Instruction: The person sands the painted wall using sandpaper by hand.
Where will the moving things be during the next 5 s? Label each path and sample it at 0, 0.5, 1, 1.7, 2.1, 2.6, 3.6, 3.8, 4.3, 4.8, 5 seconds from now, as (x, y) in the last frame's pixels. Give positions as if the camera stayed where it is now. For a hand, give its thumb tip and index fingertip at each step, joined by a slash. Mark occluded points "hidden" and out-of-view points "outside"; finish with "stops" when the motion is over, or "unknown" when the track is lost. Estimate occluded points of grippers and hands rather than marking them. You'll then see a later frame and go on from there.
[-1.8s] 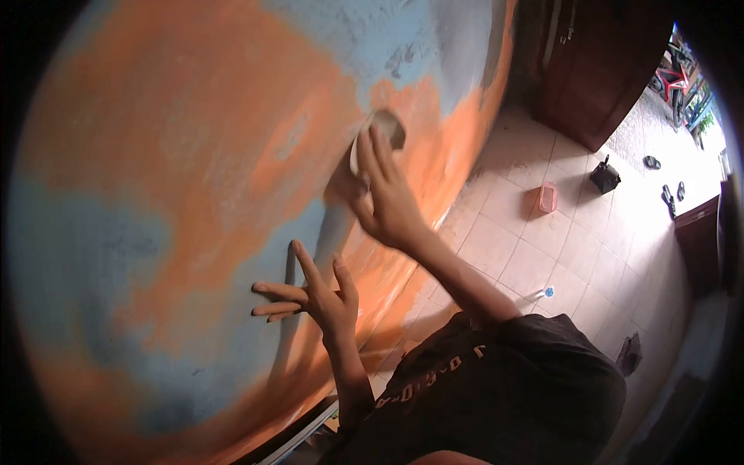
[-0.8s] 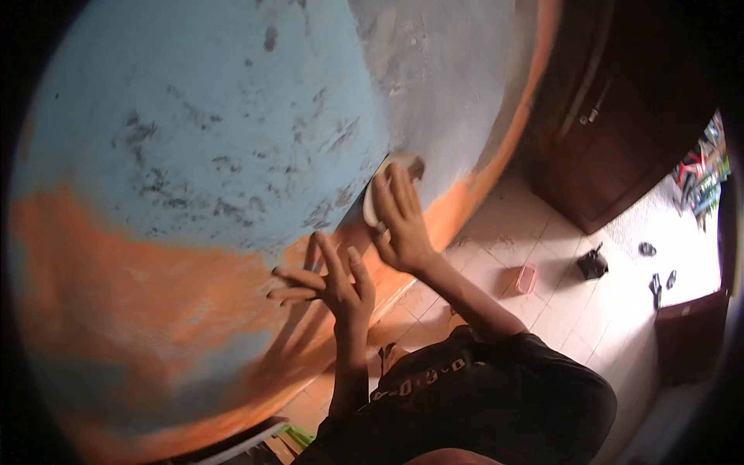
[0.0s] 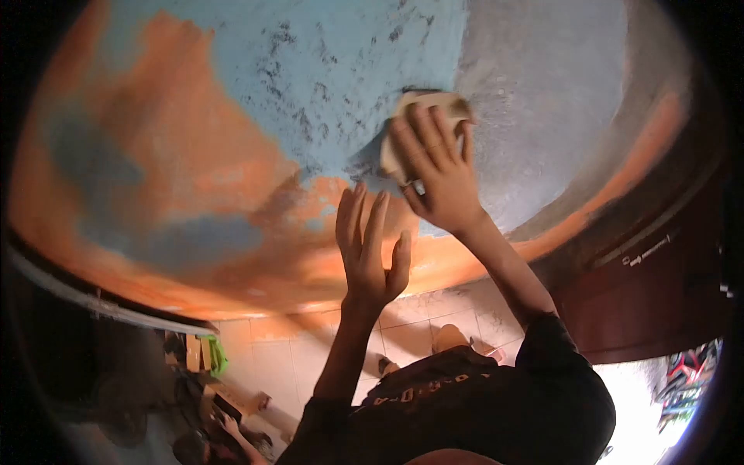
folded beige sandpaper: (424, 134) (417, 156) (480, 166) (487, 169) (491, 170) (464, 180) (279, 209) (345, 227) (323, 232) (257, 243) (213, 246)
left hand: (347, 255)/(323, 215) (468, 163)/(414, 148) (504, 164)/(474, 159) unknown
right hand: (357, 210)/(332, 159) (503, 197)/(490, 171) (544, 169)/(543, 150) (547, 177)/(543, 161) (547, 179)/(542, 164) (535, 184)/(531, 170) (398, 212)/(392, 194) (398, 210)/(392, 191) (384, 229)/(378, 209) (283, 244)/(271, 225) (260, 243)/(251, 224)

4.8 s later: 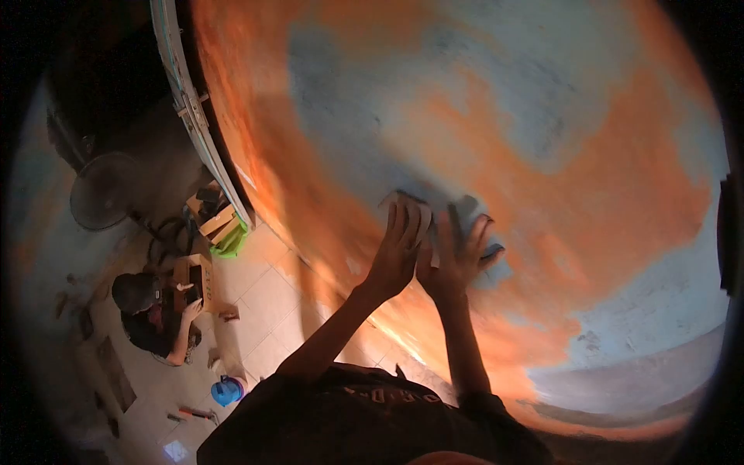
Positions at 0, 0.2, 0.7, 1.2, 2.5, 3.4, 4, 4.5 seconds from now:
folded beige sandpaper: (407, 213) (361, 168) (343, 152) (338, 134) (408, 235) (496, 310) (510, 341) (552, 360)
left hand: (415, 240)/(411, 205) (372, 195)/(369, 163) (355, 179)/(349, 150) (360, 164)/(348, 132) (351, 211)/(376, 192) (404, 244)/(423, 217) (482, 313)/(501, 282) (500, 334)/(518, 316)
right hand: (432, 242)/(444, 215) (410, 216)/(423, 192) (414, 217)/(429, 194) (408, 226)/(420, 202) (384, 229)/(420, 228) (462, 282)/(503, 309) (491, 323)/(521, 341) (524, 347)/(551, 355)

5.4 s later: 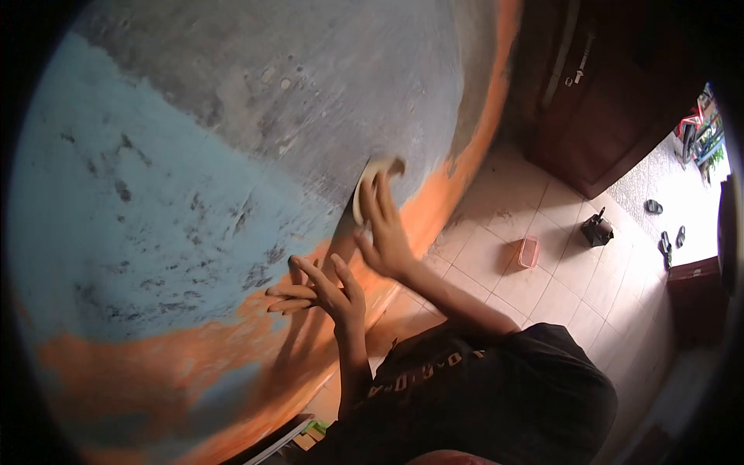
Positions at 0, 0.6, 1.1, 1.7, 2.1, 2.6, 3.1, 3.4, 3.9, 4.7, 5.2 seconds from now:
folded beige sandpaper: (377, 187) (410, 123) (327, 95) (275, 155) (326, 154) (279, 102) (223, 92) (300, 114) (229, 202) (256, 251) (228, 272)
left hand: (337, 254)/(295, 249) (364, 223)/(321, 210) (361, 215)/(308, 204) (350, 101)/(259, 127) (358, 118)/(295, 137) (343, 78)/(276, 69) (317, 67)/(232, 53) (365, 103)/(299, 72) (301, 187)/(237, 165) (300, 231)/(244, 217) (285, 237)/(227, 245)
right hand: (359, 224)/(371, 178) (387, 164)/(402, 118) (350, 124)/(307, 81) (379, 153)/(349, 150) (401, 99)/(381, 89) (413, 93)/(392, 73) (413, 99)/(391, 71) (406, 103)/(386, 65) (373, 172)/(362, 120) (315, 169)/(292, 129) (340, 174)/(318, 146)

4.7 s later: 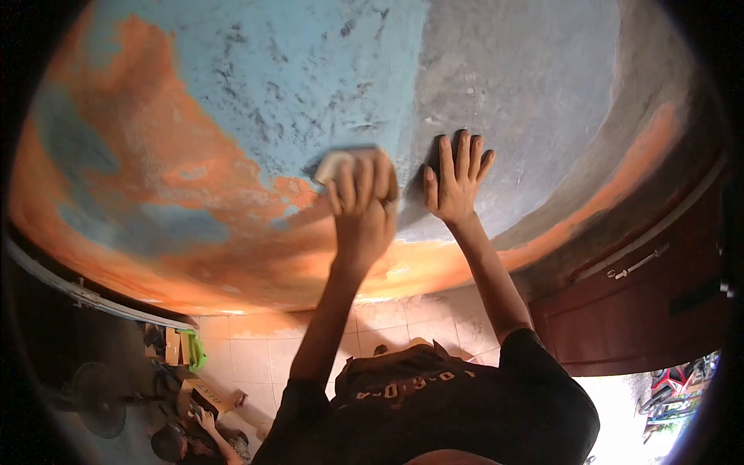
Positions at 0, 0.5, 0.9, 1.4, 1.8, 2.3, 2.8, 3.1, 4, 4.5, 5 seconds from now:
folded beige sandpaper: (355, 176) (323, 168) (334, 170) (298, 179) (245, 191) (225, 224) (219, 232) (186, 217) (199, 218) (213, 228) (214, 229)
left hand: (389, 192)/(372, 151) (377, 186)/(344, 154) (387, 181)/(348, 153) (362, 190)/(321, 169) (307, 195)/(274, 177) (262, 228)/(238, 209) (251, 233)/(224, 212) (223, 219)/(192, 203) (238, 227)/(212, 204) (246, 233)/(218, 209) (243, 235)/(221, 212)
right hand: (430, 170)/(441, 138) (433, 187)/(438, 160) (431, 196)/(437, 168) (426, 202)/(432, 169) (380, 196)/(385, 161) (261, 213)/(255, 180) (262, 211)/(260, 181) (259, 211)/(258, 180) (252, 212)/(248, 182) (257, 210)/(251, 180) (261, 214)/(255, 185)

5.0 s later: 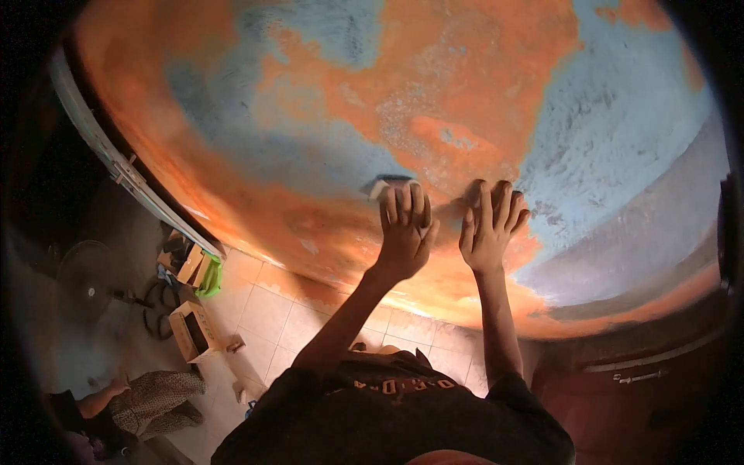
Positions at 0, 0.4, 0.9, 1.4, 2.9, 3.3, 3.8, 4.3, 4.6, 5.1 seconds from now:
folded beige sandpaper: (398, 196) (380, 173) (359, 156) (290, 126) (280, 100) (234, 119) (226, 117) (223, 100) (223, 106) (221, 100)
left hand: (430, 219)/(418, 185) (422, 201)/(398, 165) (409, 185)/(377, 149) (339, 155)/(313, 121) (202, 123)/(209, 100) (213, 128)/(207, 108) (218, 135)/(209, 111) stops
right hand: (471, 213)/(481, 186) (468, 214)/(476, 188) (462, 216)/(471, 189) (392, 187)/(402, 155) (271, 136)/(267, 92) (233, 142)/(222, 106) (225, 136)/(217, 102) (220, 124)/(214, 89) (220, 129)/(212, 95) (219, 125)/(208, 92)

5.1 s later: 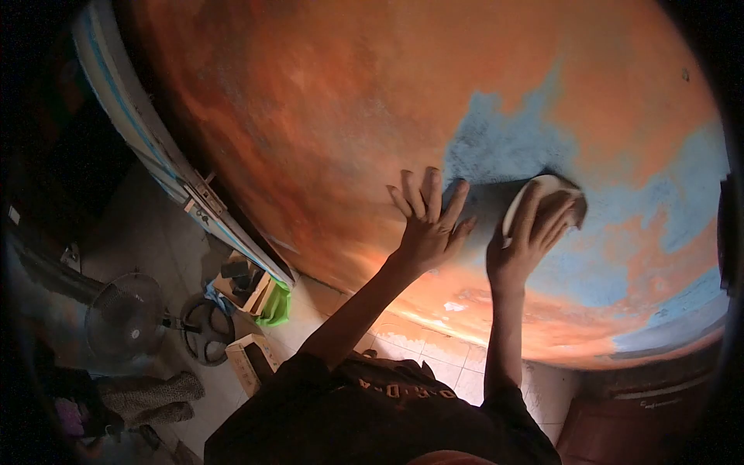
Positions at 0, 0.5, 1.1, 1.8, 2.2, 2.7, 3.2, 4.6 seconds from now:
folded beige sandpaper: (544, 205) (532, 201) (524, 209) (528, 226) (562, 248) (616, 256) (618, 273) (680, 313)
left hand: (470, 221)/(464, 183) (468, 221)/(461, 183) (468, 222)/(460, 183) (479, 227)/(470, 180) (513, 247)/(517, 202) (550, 272)/(557, 230) (588, 287)/(594, 253) (647, 323)/(656, 302)
right hand: (505, 220)/(534, 184) (495, 217)/(522, 181) (495, 223)/(517, 185) (503, 233)/(528, 200) (543, 249)/(568, 225) (580, 261)/(612, 240) (594, 281)/(618, 260) (665, 312)/(679, 301)

